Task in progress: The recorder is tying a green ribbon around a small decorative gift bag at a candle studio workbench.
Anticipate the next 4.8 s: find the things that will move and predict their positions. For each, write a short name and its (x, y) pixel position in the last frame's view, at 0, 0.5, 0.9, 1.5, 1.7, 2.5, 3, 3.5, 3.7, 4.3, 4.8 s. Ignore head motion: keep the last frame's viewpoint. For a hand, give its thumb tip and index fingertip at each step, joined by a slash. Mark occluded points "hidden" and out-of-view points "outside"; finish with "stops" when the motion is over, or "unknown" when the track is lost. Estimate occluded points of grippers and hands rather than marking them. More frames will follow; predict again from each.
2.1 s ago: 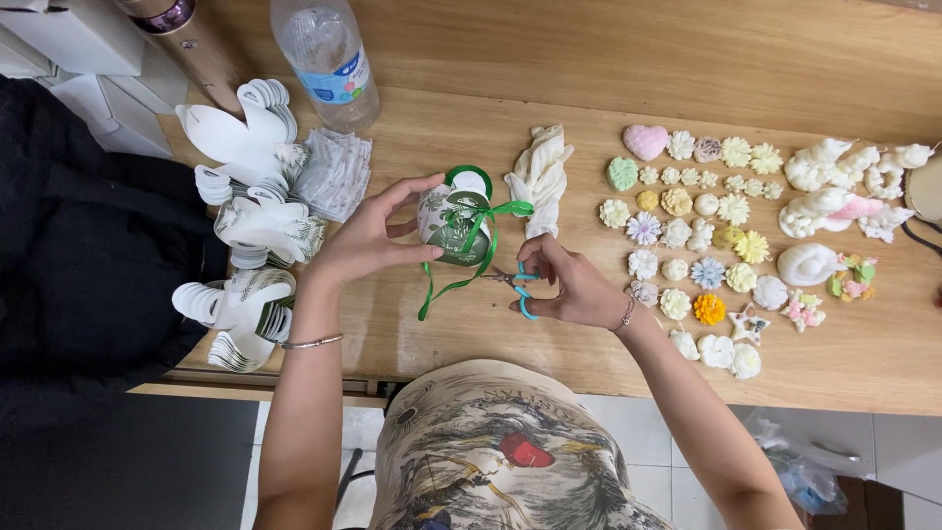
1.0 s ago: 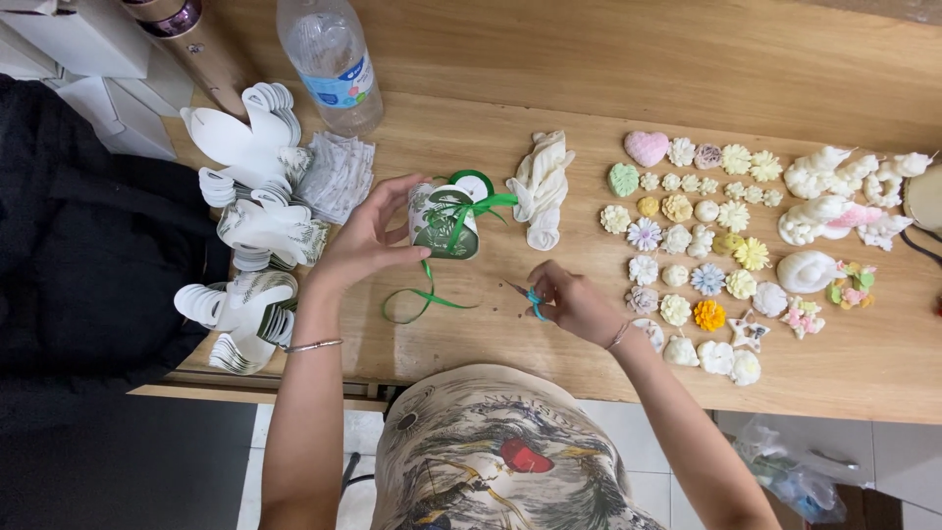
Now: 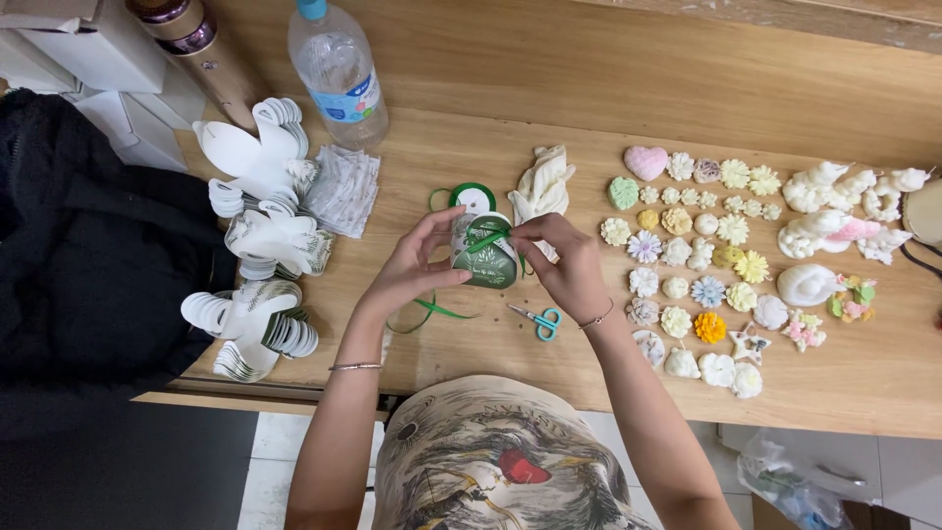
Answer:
small green and white gift box: (483, 252) (491, 249) (493, 250) (493, 256) (490, 257) (487, 260) (444, 220) (468, 232) (472, 241) (529, 220) (539, 207)
green ribbon piece: (493, 236) (494, 230) (500, 230) (496, 228) (501, 237) (496, 239) (447, 206) (465, 245) (476, 254) (546, 194) (558, 186)
left hand: (467, 281)/(464, 212) (480, 277)/(468, 208) (481, 274)/(468, 216) (482, 278)/(469, 221) (475, 279)/(465, 222) (471, 279)/(466, 227) (426, 255)/(419, 193) (440, 260)/(455, 193) (441, 267)/(462, 204) (478, 286)/(472, 261) (481, 336)/(486, 324)
right hand: (516, 246)/(516, 234) (521, 241)/(520, 238) (522, 240)/(521, 231) (514, 236)/(517, 230) (522, 233)/(523, 222) (518, 238)/(520, 232) (549, 278)/(542, 277) (536, 298)/(536, 287) (524, 274)/(529, 255) (562, 183)/(556, 186) (563, 169)/(559, 170)

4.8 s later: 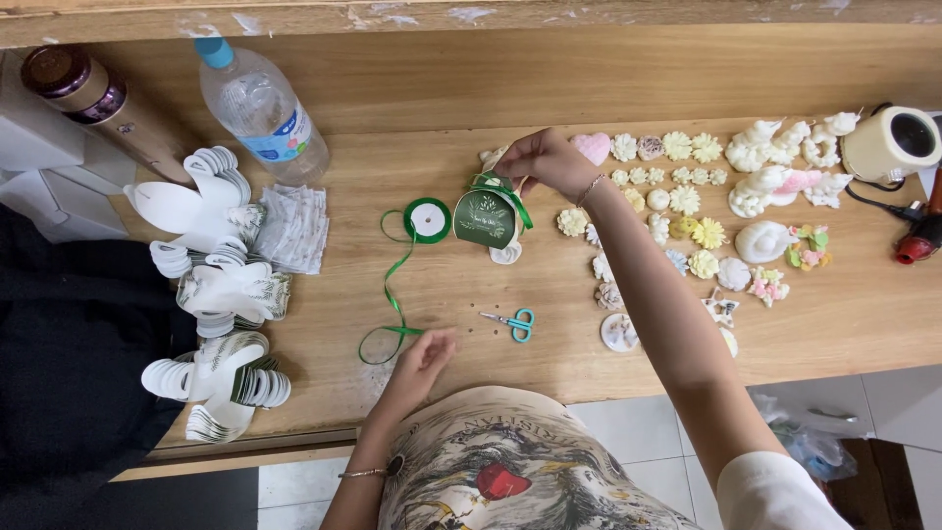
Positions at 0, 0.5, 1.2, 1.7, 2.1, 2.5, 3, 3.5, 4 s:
small green and white gift box: (486, 213) (471, 265) (480, 294) (474, 300) (470, 300) (456, 287) (462, 298) (460, 307) (456, 296)
green ribbon piece: (500, 190) (473, 233) (473, 260) (475, 268) (470, 267) (455, 259) (469, 272) (464, 280) (460, 269)
left hand: (454, 350)/(457, 337) (448, 240)/(432, 218) (451, 251)/(447, 239) (447, 255)/(444, 229) (465, 315)/(449, 252) (454, 300)/(439, 260) (445, 324)/(410, 274) (459, 320)/(441, 275) (455, 314)/(433, 263)
right hand: (502, 172)/(499, 173) (473, 217)/(468, 218) (473, 246)/(467, 246) (473, 250)/(467, 251) (471, 250)/(464, 251) (479, 243)/(467, 234) (486, 266)/(478, 264) (500, 249)/(484, 257) (502, 295)/(495, 289)

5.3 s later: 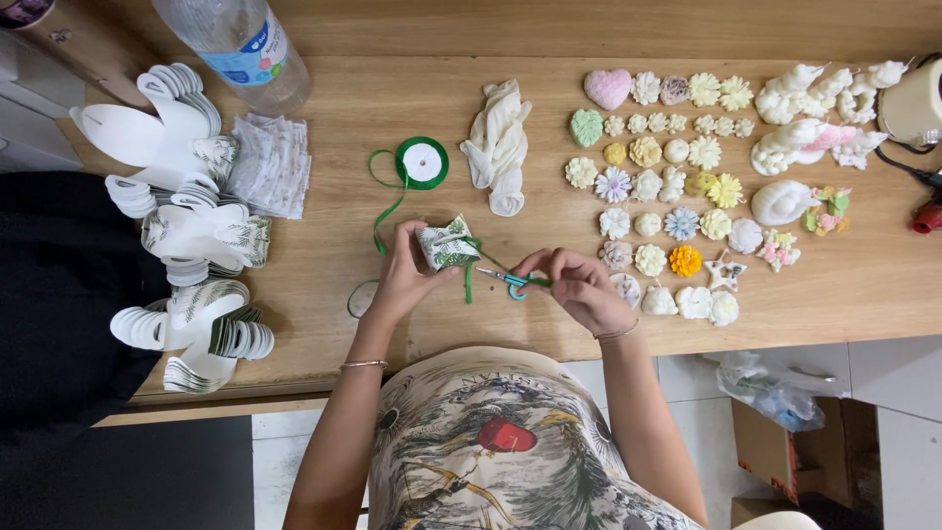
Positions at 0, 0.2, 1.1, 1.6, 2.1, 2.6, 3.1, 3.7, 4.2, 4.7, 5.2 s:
small green and white gift box: (446, 244) (446, 249) (442, 243) (452, 247) (446, 246) (449, 247) (459, 252) (459, 252) (459, 252) (459, 252) (468, 264)
green ribbon piece: (478, 255) (480, 254) (471, 244) (482, 254) (474, 253) (467, 257) (468, 238) (484, 269) (480, 267) (469, 249) (466, 255)
left hand: (457, 270)/(426, 227) (457, 273)/(428, 228) (461, 263)/(423, 229) (468, 268)/(428, 232) (463, 267)/(424, 232) (465, 269)/(425, 237) (458, 226)/(446, 210) (476, 216)/(463, 215) (477, 230)/(470, 227) (448, 224)/(449, 214) (450, 235)/(459, 224)
right hand: (556, 280)/(558, 281) (535, 250)/(529, 256) (468, 244)/(482, 238) (484, 233)/(482, 233) (474, 237)/(476, 228) (481, 295)/(484, 285) (464, 272)/(476, 261) (514, 319)/(499, 317) (478, 275)/(490, 267) (475, 276)/(480, 269) (488, 289)/(491, 283)

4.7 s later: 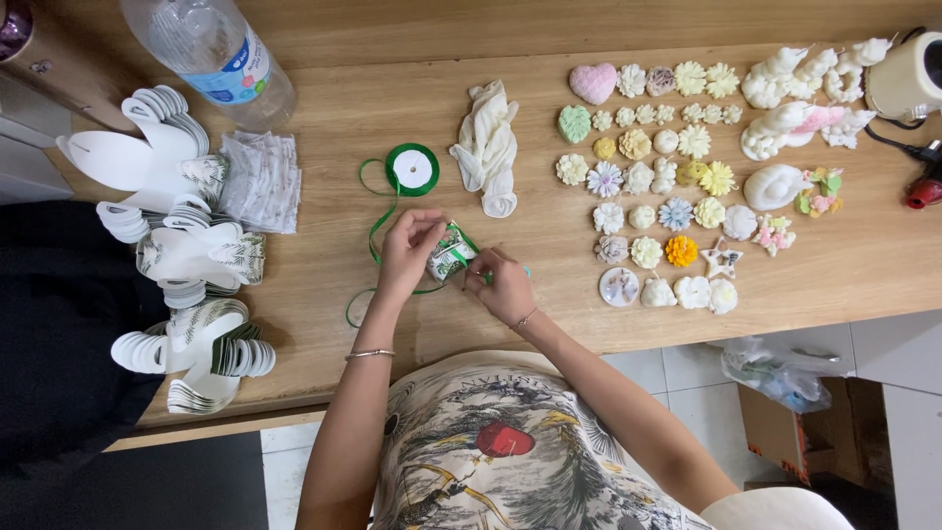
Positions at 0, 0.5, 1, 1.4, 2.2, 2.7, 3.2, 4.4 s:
small green and white gift box: (450, 255) (464, 266) (467, 270) (462, 281) (453, 264) stops
green ribbon piece: (464, 250) (461, 257) (459, 248) (453, 250) (454, 256) (450, 254) (454, 240) (460, 219)
left hand: (441, 226)/(441, 216) (444, 237)/(452, 225) (469, 286)/(452, 236) (468, 281)/(464, 250) (450, 263)/(449, 236) (448, 257)/(445, 227) (454, 276)/(468, 252) (446, 245)/(446, 209)
right hand: (471, 277)/(476, 270) (485, 289)/(488, 283) (498, 285)/(498, 286) (476, 287)/(481, 284) (465, 259)/(458, 243) (458, 254)/(452, 240) (461, 227)/(459, 240) (455, 233)/(452, 249)

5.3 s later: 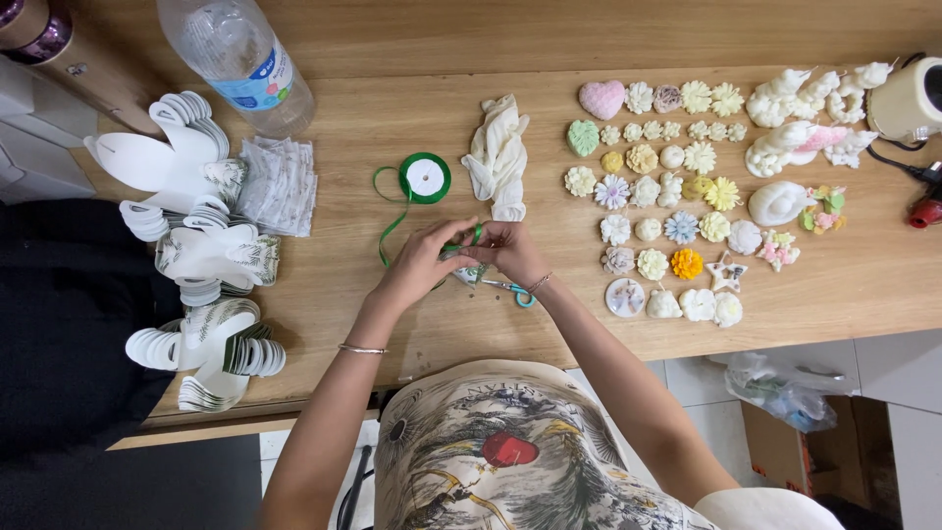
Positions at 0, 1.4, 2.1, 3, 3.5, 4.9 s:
left hand: (473, 261)/(469, 215) (475, 252)/(474, 243) stops
right hand: (466, 253)/(467, 248) (481, 253)/(482, 240) stops

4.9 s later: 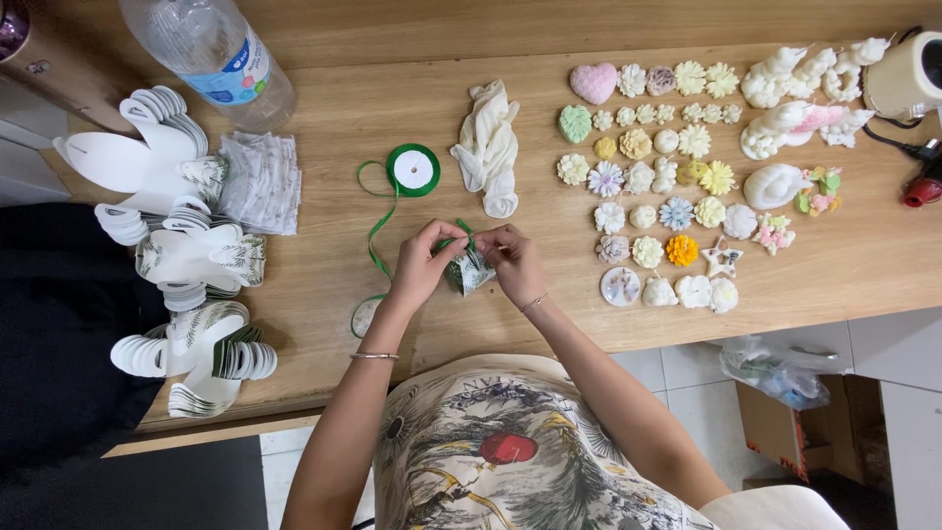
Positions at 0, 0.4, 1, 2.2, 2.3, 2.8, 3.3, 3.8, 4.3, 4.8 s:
left hand: (466, 242)/(462, 236) (470, 246)/(463, 237) (462, 247)/(459, 237) (452, 246)/(451, 242) (448, 245)/(446, 238) (449, 247)/(442, 236) (445, 243)/(440, 236) (443, 249)/(433, 233) (449, 244)/(445, 234) (459, 243)/(454, 238)

